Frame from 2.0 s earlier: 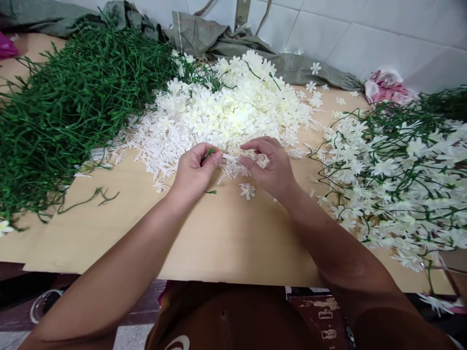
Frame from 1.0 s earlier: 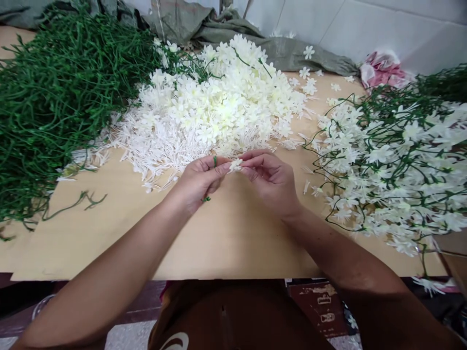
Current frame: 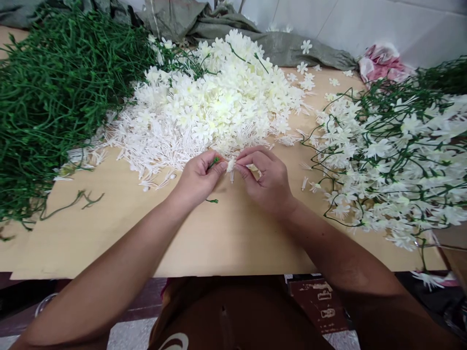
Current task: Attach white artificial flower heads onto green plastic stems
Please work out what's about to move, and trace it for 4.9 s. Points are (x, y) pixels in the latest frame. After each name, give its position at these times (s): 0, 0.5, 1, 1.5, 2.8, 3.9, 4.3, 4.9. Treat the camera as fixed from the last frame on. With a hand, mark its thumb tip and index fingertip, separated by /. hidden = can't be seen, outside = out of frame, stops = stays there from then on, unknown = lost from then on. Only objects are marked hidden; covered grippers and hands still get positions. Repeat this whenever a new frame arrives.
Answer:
white flower head: (231, 165) (229, 170) (230, 168) (229, 166) (233, 164) (224, 161) (227, 160) (256, 177)
left hand: (228, 165)/(226, 169) (228, 167)/(225, 174) (227, 165)/(220, 173) (225, 165)/(218, 174) (228, 166)/(222, 172) (223, 160)/(215, 167) (230, 160)/(219, 165) (236, 165)/(230, 171)
right hand: (238, 165)/(238, 171) (235, 169)/(236, 174) (235, 172)/(238, 175) (243, 166)/(245, 170) (228, 175)/(234, 174) (244, 165)/(244, 166) (247, 165)/(242, 161) (242, 168)/(241, 174)

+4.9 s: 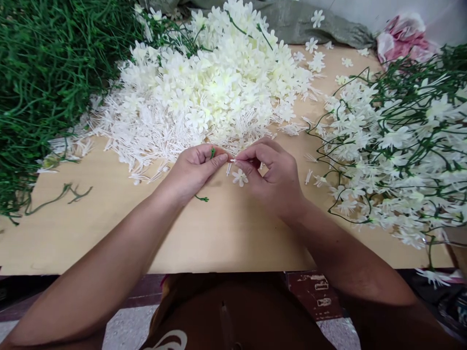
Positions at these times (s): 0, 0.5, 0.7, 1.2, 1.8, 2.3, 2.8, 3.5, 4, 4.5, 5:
green plastic stem: (212, 159) (220, 171) (227, 180) (223, 170) (217, 156) (223, 156) (225, 155) (224, 176) (226, 179) (221, 190) (222, 195)
white flower head: (239, 177) (239, 177) (239, 177) (262, 172) (243, 147) (253, 151) (254, 153) (261, 148) (255, 154) (248, 161) (246, 164)
white plastic stamen: (233, 160) (245, 156) (248, 155) (257, 146) (252, 152) (253, 152) hidden hidden hidden hidden hidden
left hand: (233, 157)/(227, 163) (229, 170)/(232, 170) (233, 176)/(239, 170) (244, 177)/(253, 173) (244, 147)/(232, 151) (253, 155)/(240, 153) (260, 156)/(240, 156) (249, 153)/(246, 169) (252, 158)/(240, 177) (253, 162)/(239, 177) (249, 165)/(239, 179)
right hand: (241, 160)/(239, 167) (255, 157)/(251, 159) (256, 156)/(253, 159) (263, 148)/(263, 149) (259, 153)/(263, 153) (255, 157)/(258, 161) (252, 160)/(252, 164) (257, 151)/(263, 159) (251, 155)/(259, 164) (244, 169)/(256, 171) (239, 172)/(254, 172)

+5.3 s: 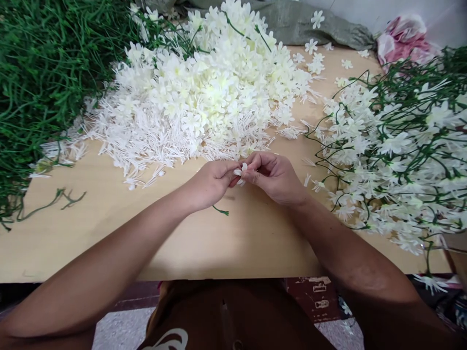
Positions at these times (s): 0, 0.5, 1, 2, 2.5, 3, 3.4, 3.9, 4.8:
green plastic stem: (217, 202) (220, 205) (232, 152) (222, 167) (221, 168) (223, 168) (229, 191) (213, 184) (200, 190)
white flower head: (242, 172) (238, 172) (257, 152) (214, 205) (213, 202) (213, 202) (201, 228) (198, 225) (195, 224)
white flower head: hidden hidden hidden hidden hidden hidden (242, 161) (242, 172) (234, 162)
white plastic stamen: hidden hidden hidden hidden (260, 153) (268, 147) (271, 147) (270, 151) (246, 165)
left hand: (242, 172)/(232, 185) (237, 174)/(232, 183) (240, 161)/(243, 149) (236, 156)/(239, 148) (227, 157)/(230, 149) (230, 158)/(236, 148) (245, 193)/(245, 189) (237, 177)/(242, 172) (236, 164)/(235, 176)
right hand: (239, 179)/(252, 177) (234, 173)/(248, 175) (260, 149)/(267, 152) (264, 157)/(262, 154) (261, 154)/(263, 154) (266, 144)/(276, 146) (263, 149)/(275, 150) (267, 155)/(262, 153) (252, 168)/(241, 168)

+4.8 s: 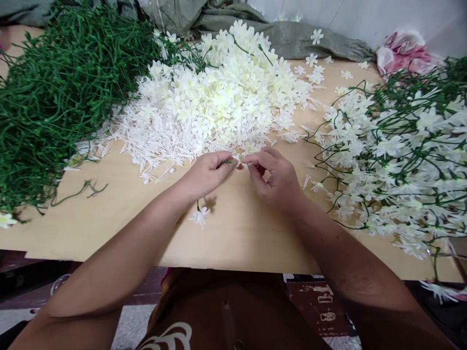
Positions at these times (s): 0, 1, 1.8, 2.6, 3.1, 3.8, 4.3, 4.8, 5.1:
green plastic stem: (206, 185) (208, 187) (215, 189) (216, 186) (215, 184) (216, 181) (215, 183) stops
white flower head: (200, 215) (202, 217) (231, 205) (237, 199) (235, 201) (226, 203) (227, 207) (230, 203) (227, 205)
white flower head: (236, 159) (241, 166) (239, 160) (236, 159) (236, 161) (243, 160) (245, 161) (244, 163) (232, 173)
left hand: (239, 163)/(237, 174) (245, 168)/(231, 180) (244, 166)/(241, 164) (246, 163)/(237, 160) stops
right hand: (253, 166)/(243, 166) (252, 167)/(243, 172) (251, 167)/(244, 171) (252, 169)/(238, 164) (251, 168)/(240, 167) (247, 162)/(249, 160) (247, 162)/(251, 160) (248, 160)/(252, 159) (248, 158)/(254, 158)

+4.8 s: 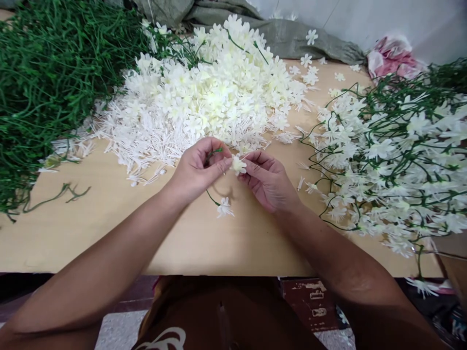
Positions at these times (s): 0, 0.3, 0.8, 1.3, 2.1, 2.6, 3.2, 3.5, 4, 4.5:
white flower head: (224, 207) (221, 209) (198, 213) (200, 216) (213, 217) (209, 221) (215, 218) (216, 216) (212, 220) (218, 219)
white flower head: (239, 165) (226, 175) (226, 177) (227, 176) (236, 168) (238, 169) (240, 166) (241, 165) (240, 164) (245, 161)
white plastic stamen: hidden (242, 158) hidden hidden hidden hidden hidden (246, 168) hidden hidden
left hand: (237, 164)/(228, 157) (237, 162)/(230, 159) (221, 178)/(218, 177) (226, 182)/(218, 179) (235, 171)/(236, 166) (246, 173)/(238, 167) (241, 167)/(231, 163) (240, 166)/(231, 166) (238, 166)/(228, 168) (231, 154)/(226, 175)
right hand: (242, 163)/(247, 161) (243, 160)/(248, 160) (236, 176)/(236, 184) (237, 174)/(235, 182) (234, 167)/(242, 167) (238, 173)/(245, 168) (241, 170)/(246, 167) (231, 181)/(237, 160) (236, 167)/(245, 184) (244, 160)/(250, 180)

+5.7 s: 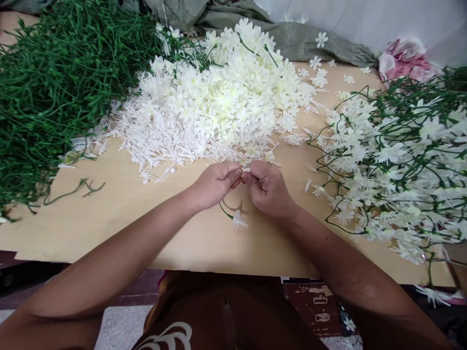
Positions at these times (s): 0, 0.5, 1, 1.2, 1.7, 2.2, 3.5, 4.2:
white flower head: (239, 220) (241, 214) (242, 211) (242, 210) (248, 205) (245, 209) hidden hidden
left hand: (251, 170)/(231, 186) (250, 162)/(239, 180) (244, 163)/(237, 178) (243, 164)/(239, 179) (243, 161)/(237, 177) (251, 163)/(232, 178) (246, 165)/(247, 175) (249, 161)/(249, 149)
right hand: (241, 172)/(252, 188) (243, 170)/(245, 180) (241, 173)/(248, 175) (248, 162)/(252, 176) (244, 168)/(248, 177) (240, 174)/(246, 178) (337, 157)/(331, 150) (252, 159)/(250, 155)

